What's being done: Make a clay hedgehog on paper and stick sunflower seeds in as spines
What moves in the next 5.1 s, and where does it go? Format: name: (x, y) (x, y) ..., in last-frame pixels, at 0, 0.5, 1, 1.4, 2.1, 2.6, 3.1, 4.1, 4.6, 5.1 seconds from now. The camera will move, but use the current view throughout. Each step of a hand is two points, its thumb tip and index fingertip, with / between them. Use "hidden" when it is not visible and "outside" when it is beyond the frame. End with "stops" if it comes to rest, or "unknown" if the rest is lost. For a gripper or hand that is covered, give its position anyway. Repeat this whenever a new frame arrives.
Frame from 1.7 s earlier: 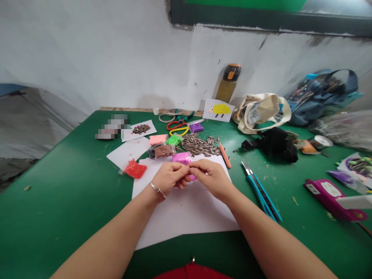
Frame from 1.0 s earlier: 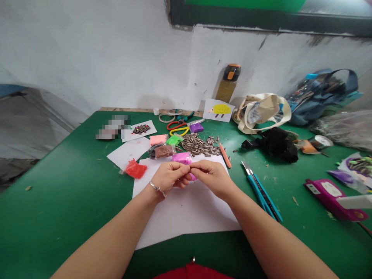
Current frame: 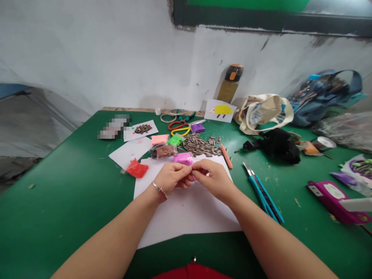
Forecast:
small piece of brown clay: (192, 170) (193, 169) (193, 169) (193, 169) (193, 171) (192, 170) (194, 170) (194, 181) stops
left hand: (195, 168)/(194, 176) (195, 168)/(193, 175) (196, 169)/(193, 175) (194, 164)/(194, 174) (196, 169)/(193, 174) (196, 168)/(193, 173) (191, 163)/(191, 168) (192, 184)/(198, 186) (191, 185)/(196, 188) (191, 184)/(194, 187)
right hand: (194, 172)/(190, 174) (196, 170)/(189, 169) (196, 170)/(190, 171) (195, 171)/(191, 172) (195, 172)/(190, 173) (196, 172)/(191, 173) (199, 172)/(197, 176) (201, 182)/(196, 187) (201, 181)/(200, 186) (203, 184)/(201, 187)

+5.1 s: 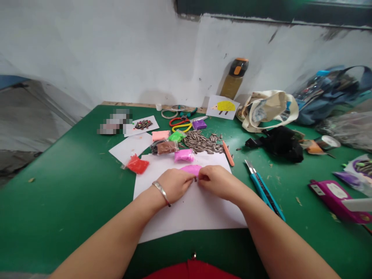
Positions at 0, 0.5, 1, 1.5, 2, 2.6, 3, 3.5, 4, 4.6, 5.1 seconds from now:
left hand: (191, 181)/(194, 184) (192, 188)/(193, 190) (191, 188)/(188, 194) (190, 187)/(185, 194) stops
right hand: (204, 181)/(202, 184) (206, 179)/(197, 182) (206, 181)/(193, 182) (208, 180)/(194, 181) (207, 180)/(197, 182) (209, 183)/(196, 184) (209, 181)/(197, 182) (208, 182)/(193, 180) (209, 183)/(194, 182) (210, 185)/(195, 186) (210, 185)/(197, 188)

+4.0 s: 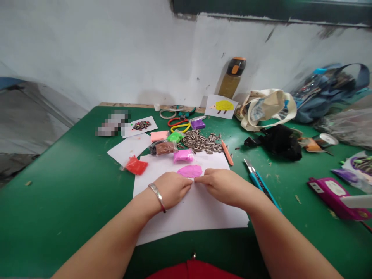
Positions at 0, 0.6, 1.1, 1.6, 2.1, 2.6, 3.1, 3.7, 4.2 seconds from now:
left hand: (189, 186)/(185, 193) (189, 186)/(184, 193) (190, 186)/(184, 193) (190, 186)/(186, 193) (192, 186)/(191, 190) (192, 186)/(194, 188) (192, 186)/(195, 187) (189, 185)/(187, 193) (186, 187)/(178, 193)

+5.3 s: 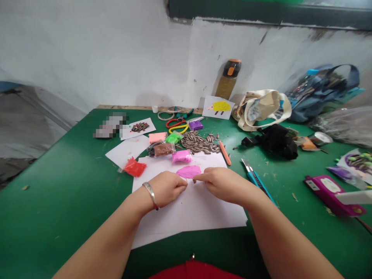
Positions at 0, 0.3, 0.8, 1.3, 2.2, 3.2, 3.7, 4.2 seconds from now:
left hand: (184, 188)/(176, 194) (184, 188)/(176, 194) (184, 188)/(176, 194) (184, 188)/(176, 194) (183, 188)/(176, 195) (174, 160)/(179, 153) (179, 161)/(182, 156) (179, 161)/(183, 156)
right hand: (208, 182)/(195, 183) (207, 182)/(194, 182) (208, 183)/(195, 184) (208, 184)/(194, 184) (207, 183)/(194, 183) (193, 166)/(189, 161) (192, 164)/(188, 159) (191, 163)/(193, 164)

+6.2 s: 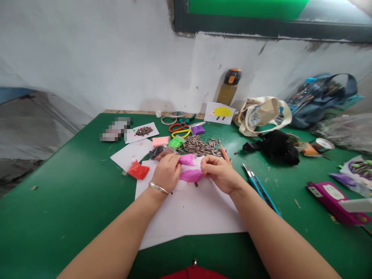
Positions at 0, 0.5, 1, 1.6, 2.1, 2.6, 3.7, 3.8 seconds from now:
bag of brown clay: (165, 153) (165, 153) (165, 153) (165, 153) (165, 153) (165, 153) (174, 154) (177, 156)
bag of bright pink clay: (187, 160) (184, 158) (189, 159) (191, 161) (193, 163) (192, 165) (204, 143) (204, 142)
left hand: (179, 162)/(184, 157) (176, 161)/(181, 156) (180, 162)/(184, 157) (183, 164)/(186, 161) (185, 166)/(189, 162) (185, 166)/(189, 163) (176, 159)/(177, 148) (178, 160)/(180, 149)
right hand: (201, 167)/(204, 167) (204, 159)/(203, 163) (205, 159)/(201, 157) (199, 164)/(195, 168) (202, 164)/(203, 167) (201, 165)/(194, 161) (208, 144)/(210, 145) (208, 144)/(210, 144)

